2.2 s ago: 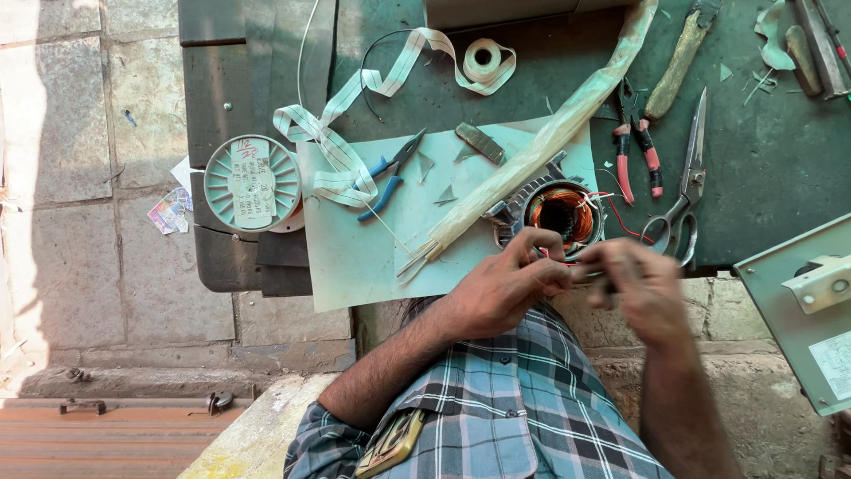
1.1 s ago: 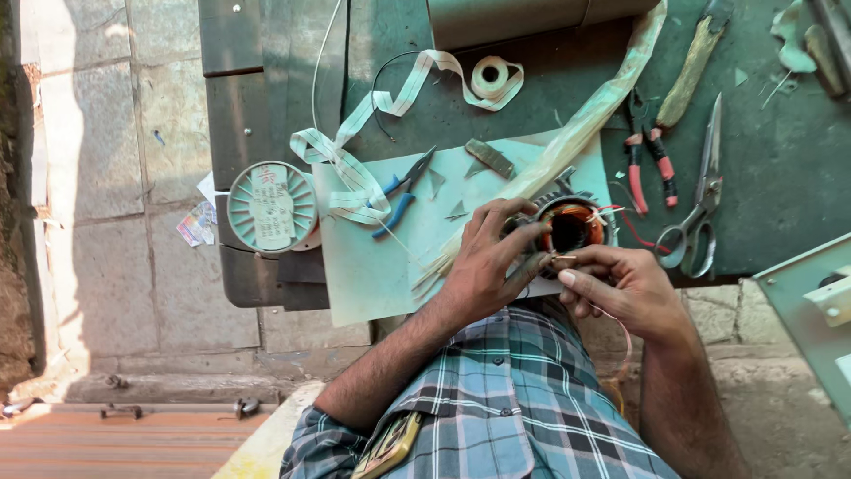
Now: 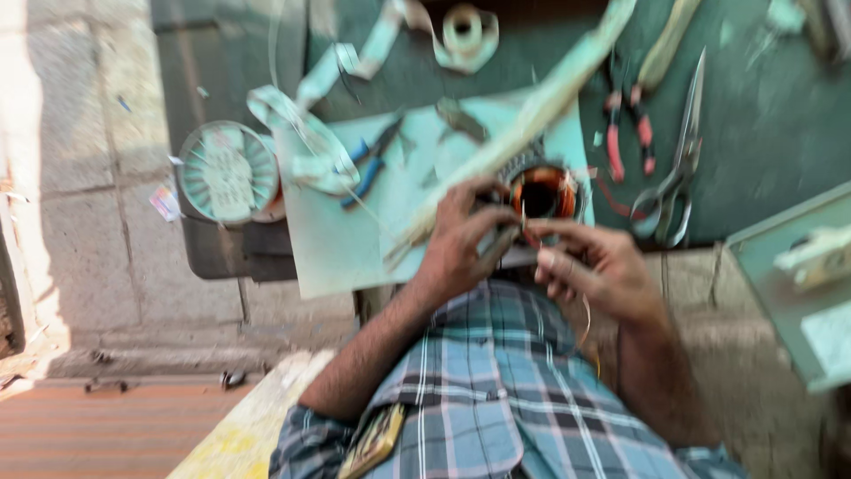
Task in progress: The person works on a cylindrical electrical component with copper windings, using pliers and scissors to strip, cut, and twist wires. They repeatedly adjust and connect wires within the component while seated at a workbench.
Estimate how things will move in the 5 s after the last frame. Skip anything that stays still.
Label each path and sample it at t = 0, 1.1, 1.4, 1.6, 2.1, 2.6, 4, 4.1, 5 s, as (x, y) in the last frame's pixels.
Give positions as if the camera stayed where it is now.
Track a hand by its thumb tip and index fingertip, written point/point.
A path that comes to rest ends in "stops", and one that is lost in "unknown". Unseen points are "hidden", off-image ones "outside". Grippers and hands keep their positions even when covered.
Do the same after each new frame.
thin yellow lead wire: (585, 309) (573, 304) (567, 303) (528, 246) (530, 225) stops
left hand: (512, 239)/(514, 220) (521, 231)/(518, 223) (524, 231)/(518, 226) (524, 231)/(518, 224) (516, 232)/(517, 224) (524, 226)/(522, 220) (526, 231)/(519, 218) stops
right hand: (545, 258)/(532, 229) (544, 254)/(540, 233) (532, 271)/(528, 253) (537, 271)/(531, 254) (557, 281)/(559, 240) (538, 248)/(544, 230) (529, 244)/(530, 228) stops

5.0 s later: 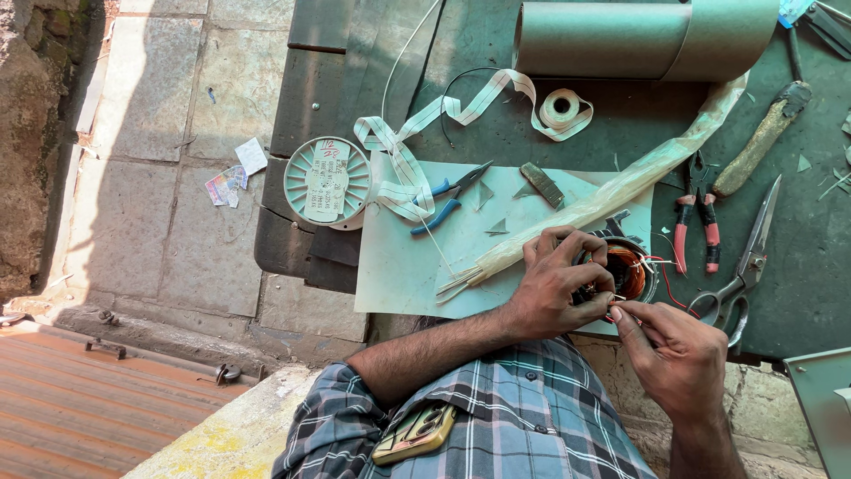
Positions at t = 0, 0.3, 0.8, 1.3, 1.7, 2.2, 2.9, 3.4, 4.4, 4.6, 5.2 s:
left hand: (610, 303)/(606, 289) (609, 305)/(607, 292) (608, 305)/(607, 293) (606, 306)/(608, 293) (610, 307)/(611, 292) (599, 290)/(600, 281) (602, 299)/(601, 287) (607, 300)/(608, 286) (616, 310)/(611, 294) (614, 308)/(613, 291) (612, 302)/(610, 290)
right hand: (617, 313)/(621, 299) (621, 312)/(629, 299) (627, 312)/(634, 300) (625, 314)/(633, 300) (629, 307)/(639, 295) (628, 302)/(636, 293) (630, 320)/(625, 290) (625, 320)/(625, 290) (625, 316)/(632, 305) stops

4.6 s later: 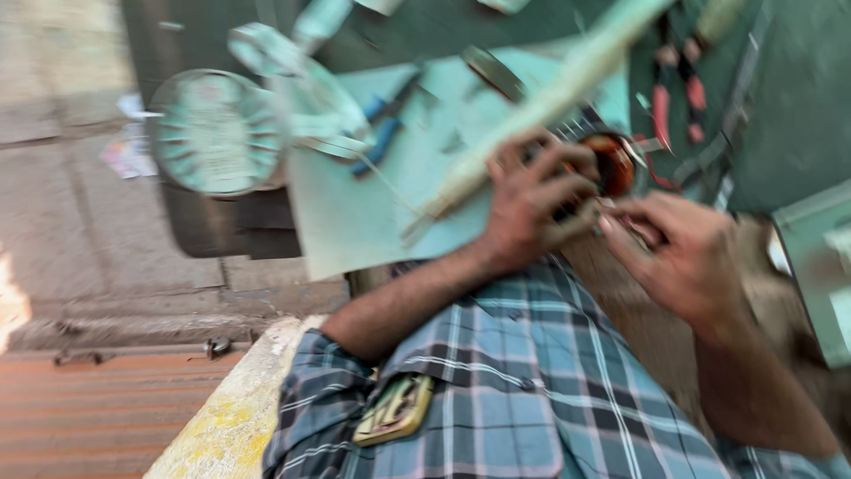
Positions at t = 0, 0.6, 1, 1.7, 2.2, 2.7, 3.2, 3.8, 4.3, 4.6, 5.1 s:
thin yellow lead wire: (605, 205) (600, 201) (599, 188) (595, 204) (597, 198) (593, 203) (601, 203) (600, 199) (595, 204) (603, 199) (596, 205)
right hand: (607, 224)/(611, 204) (603, 211)/(608, 206) (606, 179)/(616, 173) (604, 222)/(606, 213) (605, 191)/(608, 181) (601, 223)/(608, 219) (603, 198)/(609, 189) (615, 189)/(621, 184) (596, 225)/(600, 218) (620, 196)/(626, 188) (597, 227)/(601, 221)

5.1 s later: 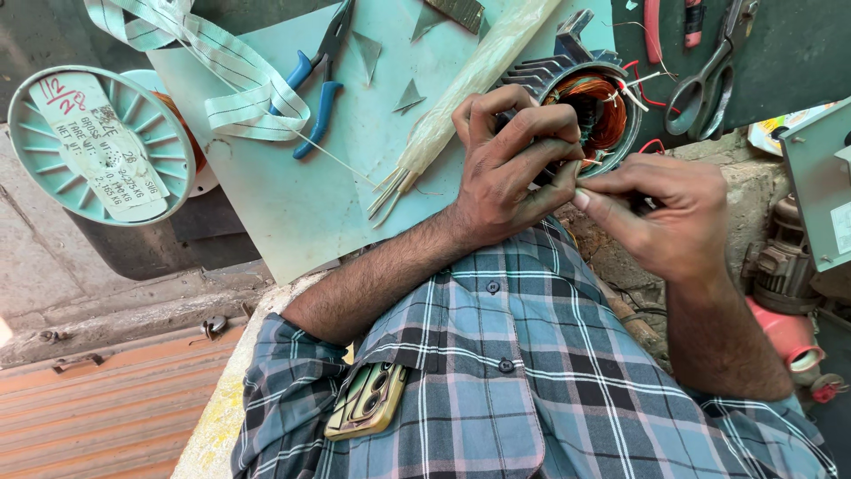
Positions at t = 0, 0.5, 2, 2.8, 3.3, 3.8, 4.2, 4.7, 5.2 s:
right hand: (585, 193)/(589, 187) (599, 149)/(605, 140) (593, 172)/(595, 162) (589, 187)/(591, 175) (597, 166)/(599, 159) (611, 164)/(617, 150) (588, 196)/(593, 185) (596, 176)/(598, 162) (614, 162)/(620, 151)

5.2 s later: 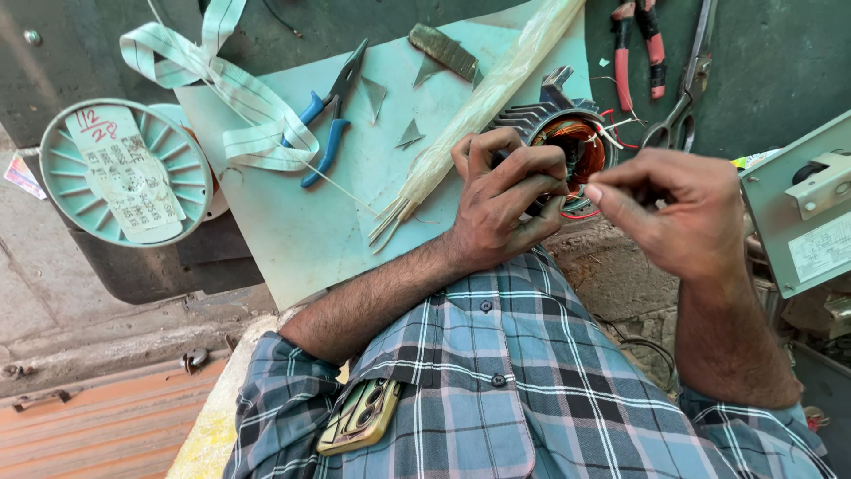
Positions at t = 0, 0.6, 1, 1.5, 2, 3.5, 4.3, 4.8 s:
right hand: (594, 190)/(599, 181) (591, 220)/(596, 210) (573, 205)/(577, 201) (589, 185)/(593, 175) (591, 212)/(594, 203) (590, 184)/(595, 176) (583, 193)/(586, 185) (578, 222)/(581, 211)

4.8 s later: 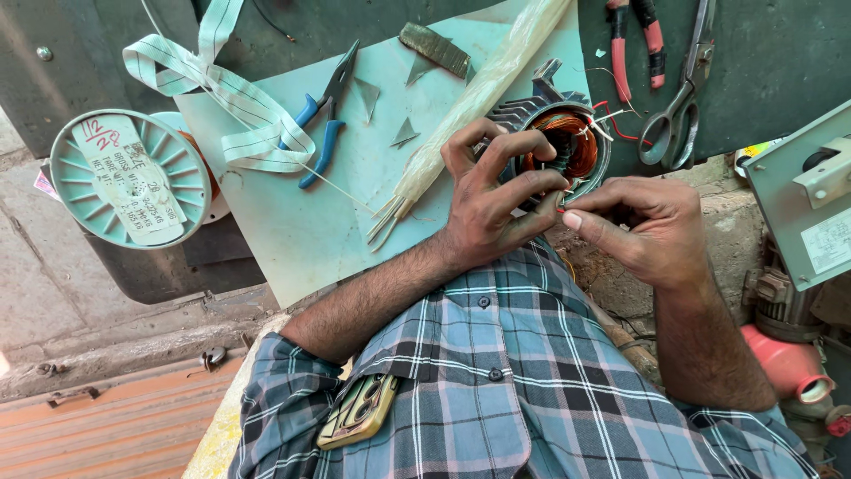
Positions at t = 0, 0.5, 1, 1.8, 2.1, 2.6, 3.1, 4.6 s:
right hand: (572, 218)/(575, 207) (573, 217)/(574, 203) (571, 208)/(579, 194) (582, 211)/(583, 203) (574, 186)/(579, 175) (582, 188)/(582, 182) (578, 220)/(577, 207) (581, 202)/(583, 190)

